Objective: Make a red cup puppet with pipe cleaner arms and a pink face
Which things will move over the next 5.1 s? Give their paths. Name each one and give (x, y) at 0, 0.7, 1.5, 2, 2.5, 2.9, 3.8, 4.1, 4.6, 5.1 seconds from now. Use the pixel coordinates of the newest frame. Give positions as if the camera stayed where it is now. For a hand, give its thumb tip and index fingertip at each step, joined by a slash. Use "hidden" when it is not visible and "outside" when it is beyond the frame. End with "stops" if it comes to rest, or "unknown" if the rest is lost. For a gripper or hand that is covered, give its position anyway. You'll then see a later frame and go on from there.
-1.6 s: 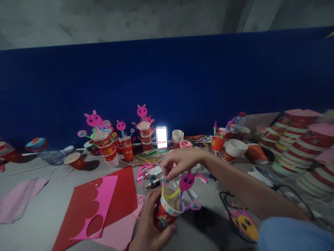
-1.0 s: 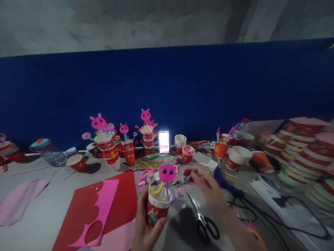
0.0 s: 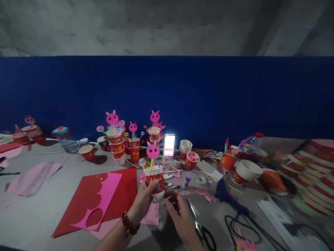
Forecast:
red cup puppet with pink face and yellow and purple arms: (154, 178) (156, 181) (159, 186) (158, 187) (163, 190) (166, 192) (162, 189) (162, 185) (156, 181) (166, 187)
left hand: (159, 178)/(161, 175) (161, 181)/(160, 178) (162, 187)/(162, 181) (163, 192)/(162, 183) unknown
right hand: (166, 198)/(165, 195) (159, 205)/(158, 213) (159, 208)/(157, 215) (160, 208)/(157, 212) (160, 209)/(156, 212) (165, 210)/(159, 205) unknown

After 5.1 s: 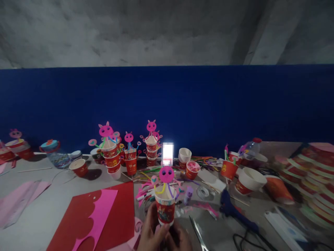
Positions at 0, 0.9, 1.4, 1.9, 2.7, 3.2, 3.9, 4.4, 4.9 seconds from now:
red cup puppet with pink face and yellow and purple arms: (166, 206) (167, 199) (147, 199) (134, 165) (138, 175) (142, 175) (162, 184) (167, 187) (169, 190)
black-handled scissors: (200, 238) (200, 238) (200, 238) (200, 238) (202, 244) (198, 241) (192, 236) (187, 232) (186, 232)
left hand: (166, 225)/(160, 202) (164, 218)/(163, 203) (155, 209)/(146, 193) (140, 174)/(134, 164) (143, 189)/(140, 179) (146, 189)/(145, 180) (163, 202)/(166, 186) (166, 206)/(168, 186) (168, 211)/(171, 189)
right hand: (167, 232)/(160, 221) (165, 229)/(162, 229) (160, 232)/(159, 231) (167, 225)/(164, 219) outside unknown

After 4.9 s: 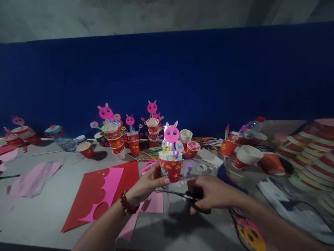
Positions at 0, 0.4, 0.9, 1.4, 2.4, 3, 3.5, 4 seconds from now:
red cup puppet with pink face and yellow and purple arms: (171, 165) (172, 165) (169, 161) (159, 161) (142, 154) (131, 120) (129, 123) hidden
black-handled scissors: (186, 197) (187, 197) (186, 195) (179, 202) stops
left hand: (170, 180)/(172, 164) (171, 182)/(174, 165) (169, 177)/(170, 161) (163, 174)/(160, 159) (144, 163)/(137, 155) (147, 166)/(144, 159) (148, 167)/(147, 160) (148, 167)/(148, 161)
right hand: (192, 210)/(197, 200) (191, 207)/(200, 198) (188, 207)/(197, 199) (191, 209)/(184, 198) (147, 153)/(147, 153) (132, 123)/(134, 118) (129, 124)/(130, 119) unknown

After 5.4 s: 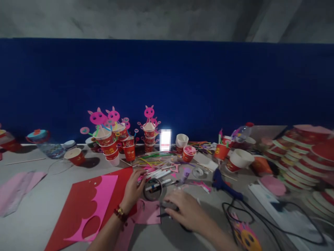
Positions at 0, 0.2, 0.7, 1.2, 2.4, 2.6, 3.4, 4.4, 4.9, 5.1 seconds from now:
black-handled scissors: (175, 213) (175, 214) (188, 211) (198, 203) (206, 207) stops
large thin roll of tape: (153, 189) (153, 187) (157, 193) (172, 205) (169, 204) stops
bunch of white markers: (161, 177) (161, 177) (161, 177) (161, 177) (162, 176) (162, 176) (152, 177) stops
nested white and red paper cups: (182, 142) (182, 142) (182, 142) (182, 142) (182, 142) (182, 142) (182, 142) (181, 142) (211, 124) (252, 134)
left hand: (145, 176)/(147, 171) (155, 189)/(153, 172) (160, 200)/(161, 178) (175, 215)/(180, 191) (155, 183)/(157, 177) (155, 184)/(158, 178) (157, 175)/(155, 171) (160, 177)/(158, 179) stops
right hand: (167, 210)/(163, 203) (176, 224)/(169, 208) (196, 215)/(187, 212) (198, 206)/(192, 202) (184, 210)/(178, 204) (184, 211)/(178, 205) (185, 212)/(179, 208) (178, 145)/(184, 128) (210, 126)/(218, 110) (248, 133)/(259, 117)

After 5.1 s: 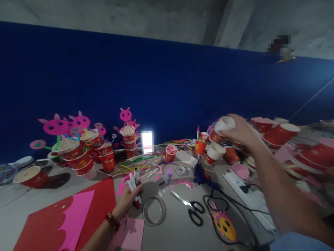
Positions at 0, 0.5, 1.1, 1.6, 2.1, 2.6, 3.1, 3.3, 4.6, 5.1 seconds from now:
bunch of white markers: (135, 187) (135, 187) (134, 189) (134, 188) (134, 188) (134, 189) (134, 188) (133, 188) (147, 198) (149, 197)
nested white and red paper cups: (222, 130) (220, 146) (169, 128) (166, 129) (165, 135) (164, 136) (163, 135) (162, 136) stops
nested white and red paper cups: (214, 153) (214, 155) (163, 138) (161, 139) (160, 142) (161, 144) (161, 144) (160, 145) stops
left hand: (142, 184)/(141, 186) (142, 184)/(141, 185) (143, 184)/(141, 185) (142, 183)/(142, 185) (142, 183)/(141, 186) (143, 183)/(141, 187) (143, 183)/(141, 186) (143, 183)/(141, 186) (156, 217)/(156, 212) (156, 214)/(152, 210)
right hand: (219, 129)/(226, 114) (215, 151)/(228, 133) (167, 130)/(173, 113) (164, 133)/(168, 117) (164, 139)/(168, 123) (164, 140)/(164, 125) (163, 140)/(160, 129) (163, 139)/(162, 129) (137, 201)/(139, 202) (141, 196)/(141, 195)

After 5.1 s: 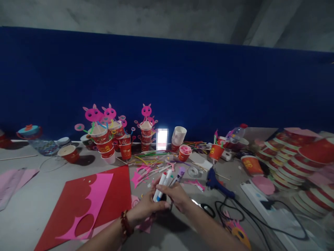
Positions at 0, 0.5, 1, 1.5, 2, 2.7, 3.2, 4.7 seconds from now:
bunch of white markers: (164, 186) (183, 154) (181, 128) stops
bright pink foam sheet with cutouts: (94, 205) (94, 205) (94, 205) (94, 205) (94, 205) (94, 205) (94, 197) (79, 165)
left hand: (169, 203)/(165, 200) (166, 198)/(166, 190) (156, 182)/(154, 189) (145, 173)/(145, 177) (138, 222)/(145, 204) (144, 186)/(146, 176) (103, 188)/(99, 178) (63, 174)/(62, 173)
right hand: (157, 185)/(156, 184) (178, 148)/(177, 149) (180, 122)/(184, 125) (192, 149)/(191, 148) (174, 216)/(168, 208) (176, 217)/(170, 216) (176, 214)/(169, 211) (168, 213)/(167, 212)

